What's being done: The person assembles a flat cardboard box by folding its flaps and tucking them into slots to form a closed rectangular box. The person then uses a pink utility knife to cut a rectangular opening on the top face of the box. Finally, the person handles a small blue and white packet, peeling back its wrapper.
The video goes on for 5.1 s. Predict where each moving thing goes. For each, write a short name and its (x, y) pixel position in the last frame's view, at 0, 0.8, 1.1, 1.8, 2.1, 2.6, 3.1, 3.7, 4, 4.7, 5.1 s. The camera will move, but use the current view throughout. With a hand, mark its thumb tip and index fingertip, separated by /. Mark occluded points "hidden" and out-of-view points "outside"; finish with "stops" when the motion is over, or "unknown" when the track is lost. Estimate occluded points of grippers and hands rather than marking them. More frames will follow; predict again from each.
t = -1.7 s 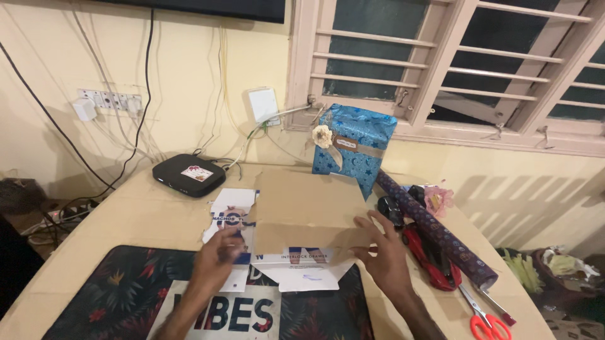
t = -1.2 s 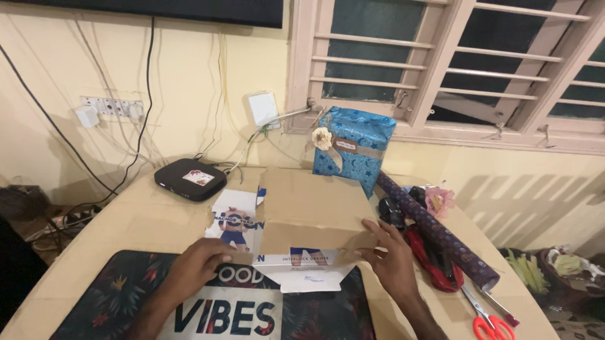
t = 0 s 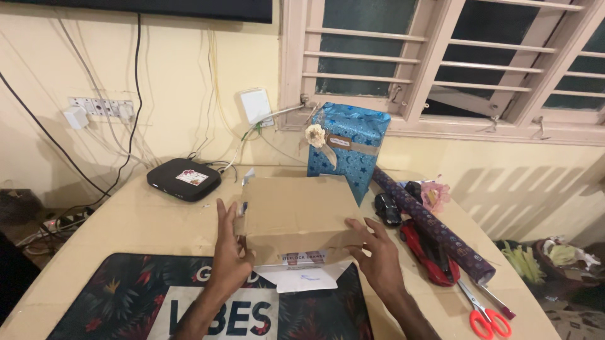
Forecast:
left hand: (249, 250)/(235, 203) (264, 249)/(259, 219) (260, 247)/(260, 219) (250, 243)/(234, 242) (256, 248)/(232, 242) (262, 252)/(246, 255) (262, 247)/(249, 250) (261, 254)/(248, 259) (261, 249)/(250, 253) (264, 256)/(260, 220) (277, 256)/(265, 224)
right hand: (349, 248)/(349, 219) (324, 301)/(319, 249) (324, 266)/(329, 252) (327, 253)/(326, 246) (328, 266)/(329, 261) (327, 266)/(329, 259) (327, 260)/(329, 253) (330, 257)/(333, 250) (329, 254)/(331, 246) (334, 254)/(339, 223) (349, 249)/(359, 213)

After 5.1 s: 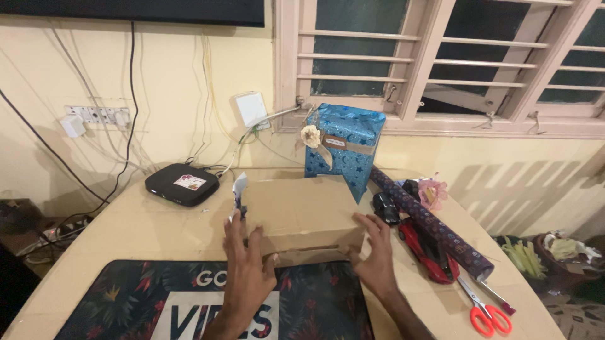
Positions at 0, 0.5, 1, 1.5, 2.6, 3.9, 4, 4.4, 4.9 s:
brown cardboard box: (299, 219) (299, 219) (298, 216) (300, 217) (300, 217) (305, 225) (305, 227) (298, 230) (291, 236)
left hand: (274, 258)/(261, 226) (297, 261)/(258, 224) (293, 257)/(257, 224) (298, 253)/(260, 222) (292, 245)/(256, 220) (268, 266)/(238, 230) (267, 268)/(238, 233) (266, 279)/(251, 241) (284, 278)/(240, 241)
right hand: (345, 248)/(354, 212) (332, 246)/(357, 213) (346, 237)/(366, 223) (355, 237)/(362, 224) (344, 257)/(352, 231) (333, 253)/(342, 220) (334, 254)/(342, 223) (336, 257)/(344, 229) (350, 177)/(392, 145)

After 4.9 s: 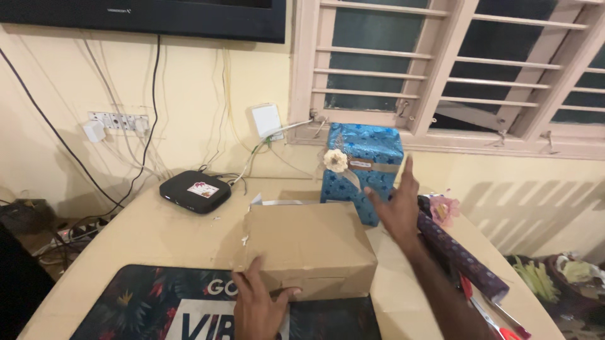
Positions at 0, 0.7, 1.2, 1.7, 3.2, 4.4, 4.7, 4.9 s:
brown cardboard box: (308, 248) (309, 246) (285, 239) (296, 241) (315, 248) stops
blue wrapped gift box with flower: (362, 172) (368, 154) (370, 155) (374, 160) stops
left hand: (300, 290)/(258, 251) (299, 292)/(259, 254) (274, 286)/(237, 255) (282, 282)/(250, 251) (293, 289)/(246, 255) (279, 267)/(260, 244) (275, 269)/(252, 239) (276, 275)/(272, 250)
right hand: (368, 192)/(411, 162) (390, 155)/(393, 130) (392, 159)/(408, 129) (364, 232)/(353, 231) (376, 247)/(375, 238) (378, 247)/(376, 231) (378, 247)/(375, 232) (377, 248)/(369, 237)

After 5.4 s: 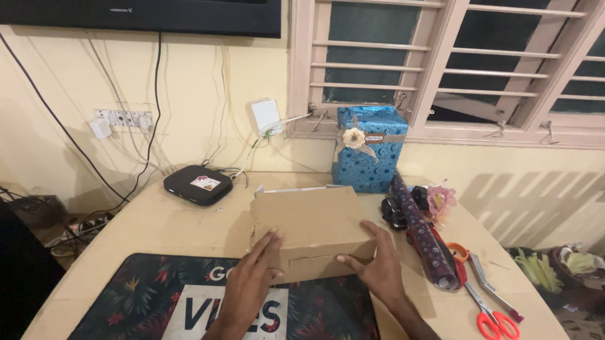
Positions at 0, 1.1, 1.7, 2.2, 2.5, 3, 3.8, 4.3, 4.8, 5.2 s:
brown cardboard box: (310, 231) (311, 232) (311, 238) (309, 235) (308, 239) (307, 238) (298, 239) (291, 230) stops
pink and silver stapler-like tool: (492, 289) (492, 289) (492, 289) (492, 289) (492, 289) (523, 247) (368, 285) (357, 278) (362, 287) (358, 273)
left hand: (280, 272)/(277, 238) (296, 262)/(283, 239) (295, 264)/(283, 241) (294, 264)/(282, 241) (293, 265)/(281, 241) (293, 268)/(278, 240) (278, 266)/(256, 240) (272, 257)/(246, 230) stops
right hand: (339, 258)/(364, 221) (340, 274)/(387, 232) (361, 300)/(367, 279) (426, 288)/(433, 281) (474, 262)/(487, 256) (518, 253)/(523, 243) (357, 281)/(360, 267) (349, 277)/(350, 248) (358, 289)/(352, 253) (352, 273)/(353, 248)

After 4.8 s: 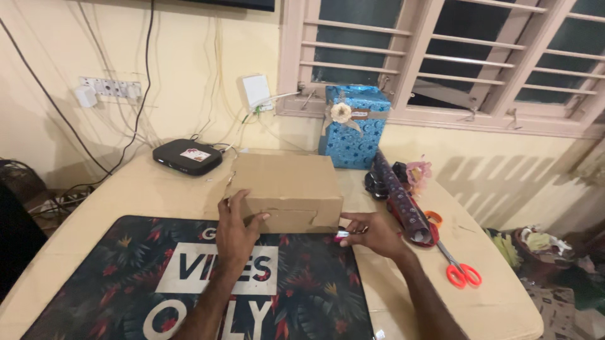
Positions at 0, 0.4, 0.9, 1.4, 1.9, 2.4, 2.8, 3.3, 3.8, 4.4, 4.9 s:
pink and silver stapler-like tool: (348, 236) (345, 225) (347, 216) (342, 218) (340, 224) (328, 217) (323, 216) (324, 211) (320, 224) (313, 225) (310, 220)
left hand: (267, 214)/(244, 188) (268, 213)/(244, 189) (267, 215)/(248, 188) (265, 214)/(246, 188) (266, 215)/(247, 187) (267, 214)/(247, 187) (266, 214)/(248, 188) (264, 213)/(249, 189) (253, 210)/(217, 178) (300, 231)/(294, 187) (293, 216)/(300, 189)
right hand: (343, 245)/(338, 215) (338, 232)/(340, 210) (333, 226)/(334, 213) (333, 224)/(335, 215) (335, 234)/(340, 216) (330, 225)/(339, 205) (325, 223)/(332, 196) (325, 220)/(332, 196) (314, 234)/(322, 213) (310, 235)/(329, 205) (309, 235)/(329, 205)

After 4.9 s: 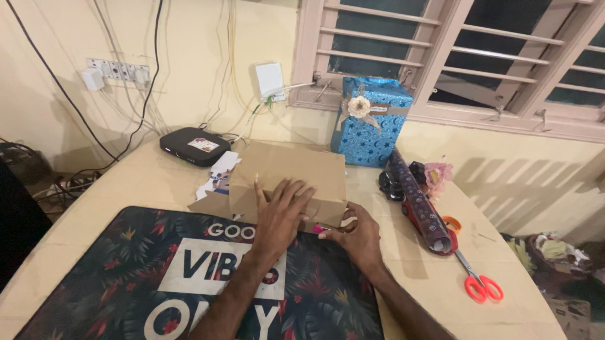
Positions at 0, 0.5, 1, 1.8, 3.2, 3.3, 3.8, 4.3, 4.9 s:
brown cardboard box: (288, 186) (286, 190) (289, 190) (288, 188) (316, 184) (317, 184) (325, 184) stops
pink and silver stapler-like tool: (329, 229) (329, 231) (327, 229) (330, 238) (384, 197) (385, 196) (326, 218) (334, 216) (339, 225)
left hand: (305, 217)/(314, 189) (306, 218)/(311, 190) (304, 212)/(313, 188) (304, 216)/(312, 186) (257, 212)/(261, 198) (260, 214)/(261, 202) (273, 215)/(267, 190) (298, 218)/(285, 210) (304, 221)/(302, 218)
right hand: (321, 236)/(343, 206) (321, 239)/(341, 211) (318, 233)/(337, 213) (323, 247)/(335, 208) (368, 196)/(379, 194) (373, 193)/(381, 190) (317, 221)/(320, 202) (330, 215)/(327, 207) (328, 230)/(326, 220)

